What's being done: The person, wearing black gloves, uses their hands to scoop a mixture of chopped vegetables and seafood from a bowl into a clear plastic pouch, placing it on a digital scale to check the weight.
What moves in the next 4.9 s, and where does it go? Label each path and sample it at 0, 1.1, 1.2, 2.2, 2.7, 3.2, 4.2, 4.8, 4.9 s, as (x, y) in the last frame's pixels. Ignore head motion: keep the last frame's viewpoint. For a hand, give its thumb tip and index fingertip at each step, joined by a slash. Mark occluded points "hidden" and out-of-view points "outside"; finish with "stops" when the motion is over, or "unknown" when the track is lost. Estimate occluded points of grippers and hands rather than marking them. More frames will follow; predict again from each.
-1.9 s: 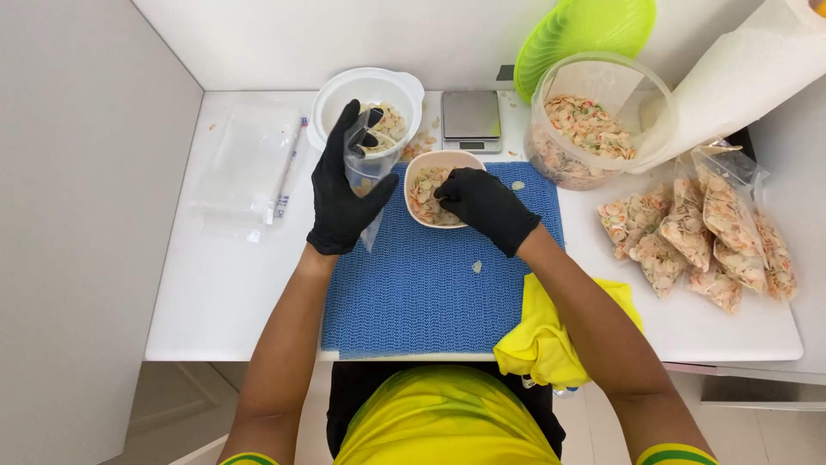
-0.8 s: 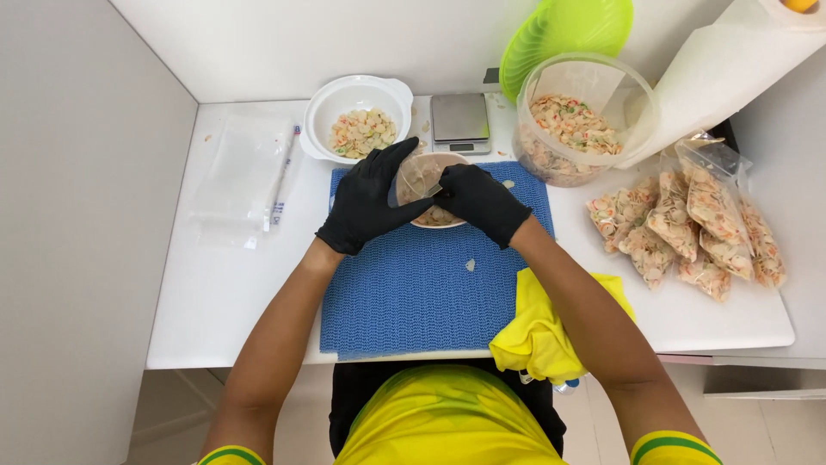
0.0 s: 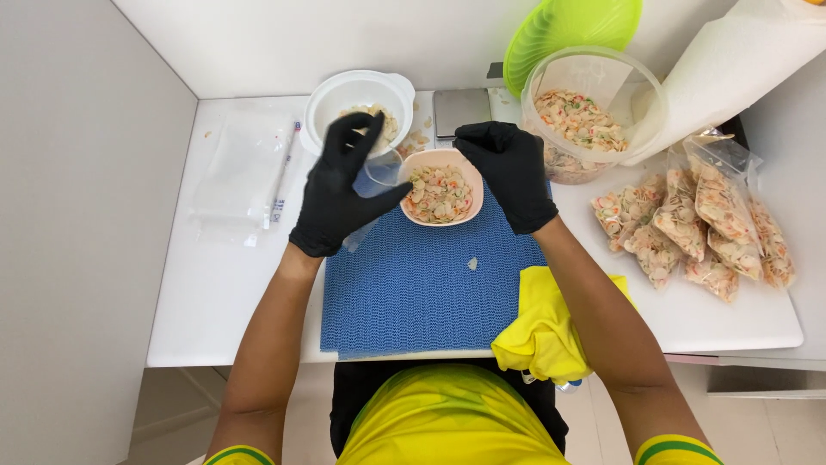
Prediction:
clear plastic pouch: (379, 176) (406, 181) stops
left hand: (411, 185)/(381, 118) (430, 198)/(409, 137) stops
right hand: (457, 141)/(461, 134) (454, 150)/(456, 138) (446, 152)/(447, 139) (438, 204)/(434, 201) (447, 174)/(444, 167) (450, 155)/(450, 143) (450, 156)/(453, 141) (443, 190)/(444, 185) (443, 178)/(436, 162)

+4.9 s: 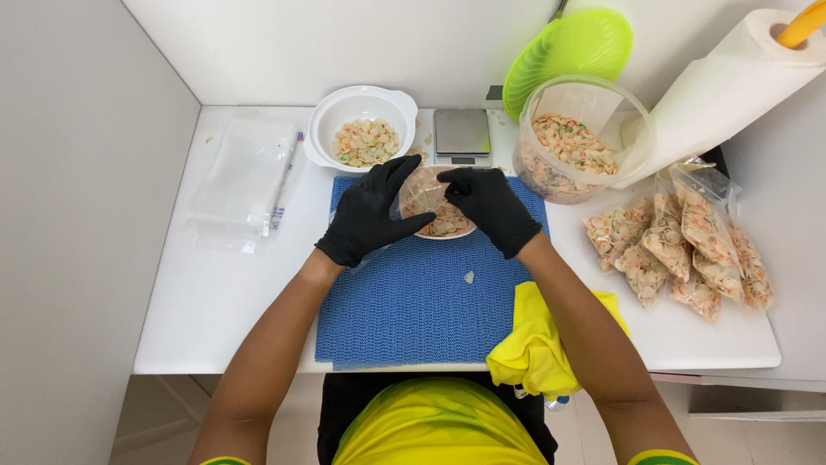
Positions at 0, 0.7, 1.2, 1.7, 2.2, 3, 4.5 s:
right hand: (445, 193)/(438, 178) (436, 213)/(435, 208) (449, 174)/(447, 168) (446, 198)/(444, 192) (444, 176)/(444, 159) (420, 216)/(421, 207) (454, 185)/(449, 176)

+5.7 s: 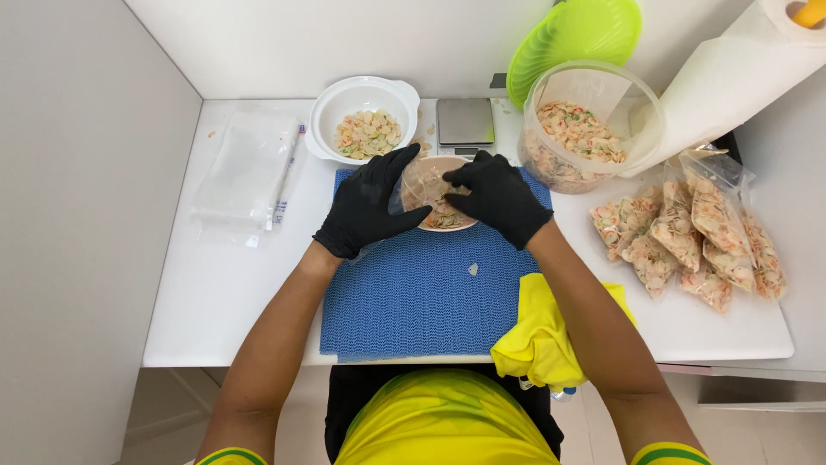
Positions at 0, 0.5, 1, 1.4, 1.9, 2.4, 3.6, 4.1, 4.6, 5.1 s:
right hand: (445, 196)/(446, 183) (445, 162)/(445, 149) (447, 192)/(446, 186) (449, 205)/(450, 190) (444, 168)/(444, 159) (449, 190)/(452, 189) (446, 166)/(450, 159) (444, 190)/(451, 190) (436, 202)/(436, 194) (446, 162)/(439, 142)

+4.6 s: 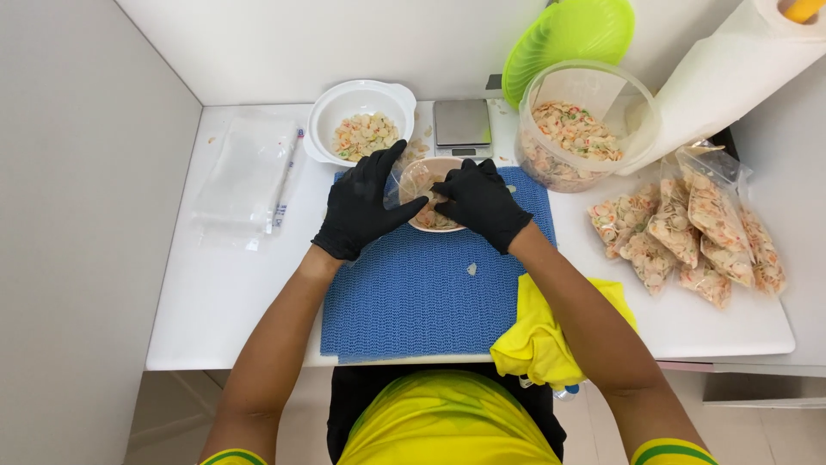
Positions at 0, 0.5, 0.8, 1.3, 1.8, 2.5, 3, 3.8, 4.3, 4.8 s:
right hand: (434, 204)/(435, 196) (444, 164)/(436, 144) (438, 202)/(437, 198) (443, 167)/(441, 163) (438, 187)/(445, 179) (444, 192)/(445, 188) (447, 208)/(451, 198) (425, 209)/(425, 195) (435, 211)/(428, 197) (435, 197)/(432, 193)

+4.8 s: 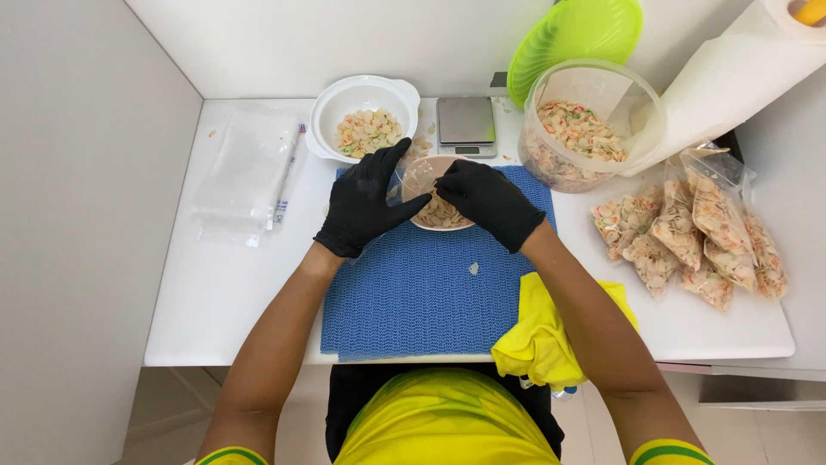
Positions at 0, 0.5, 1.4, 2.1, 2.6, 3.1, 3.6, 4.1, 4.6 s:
left hand: (429, 197)/(408, 138) (436, 207)/(417, 143) (434, 209)/(417, 146) (435, 209)/(419, 146) (435, 210)/(418, 147) (418, 203)/(405, 141) (431, 214)/(420, 149) stops
right hand: (439, 194)/(436, 189) (445, 160)/(445, 156) (447, 207)/(452, 199) (438, 168)/(436, 149) (449, 182)/(450, 177) (453, 195)/(455, 191) (445, 202)/(449, 195) (442, 177)/(442, 170) (447, 186)/(453, 179)

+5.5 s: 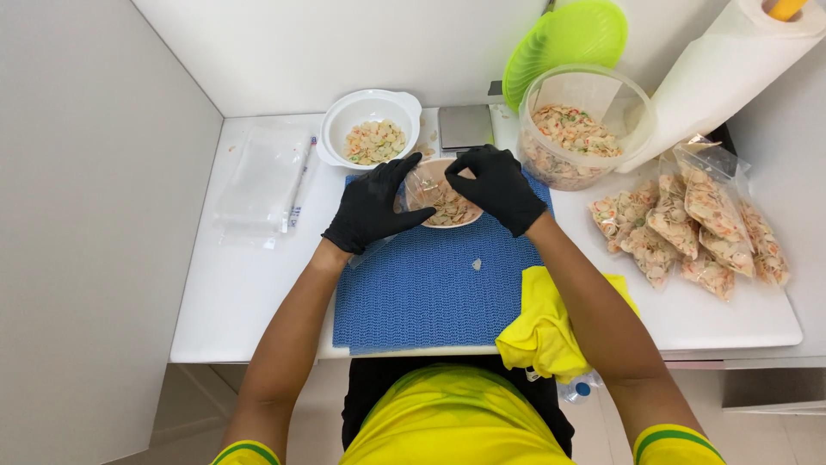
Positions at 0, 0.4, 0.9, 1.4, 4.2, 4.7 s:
clear plastic pouch: (409, 190) (412, 184) (411, 185) (411, 184) (376, 209) (410, 182)
left hand: (431, 211)/(419, 154) (437, 207)/(426, 148) (433, 208)/(421, 147) (435, 208)/(422, 149) (458, 73)/(458, 24) (434, 219)/(405, 145)
right hand: (444, 177)/(448, 173) (451, 199)/(455, 195) (442, 191)/(449, 182) (437, 173)/(440, 164) (426, 72)/(417, 59) (438, 205)/(433, 183)

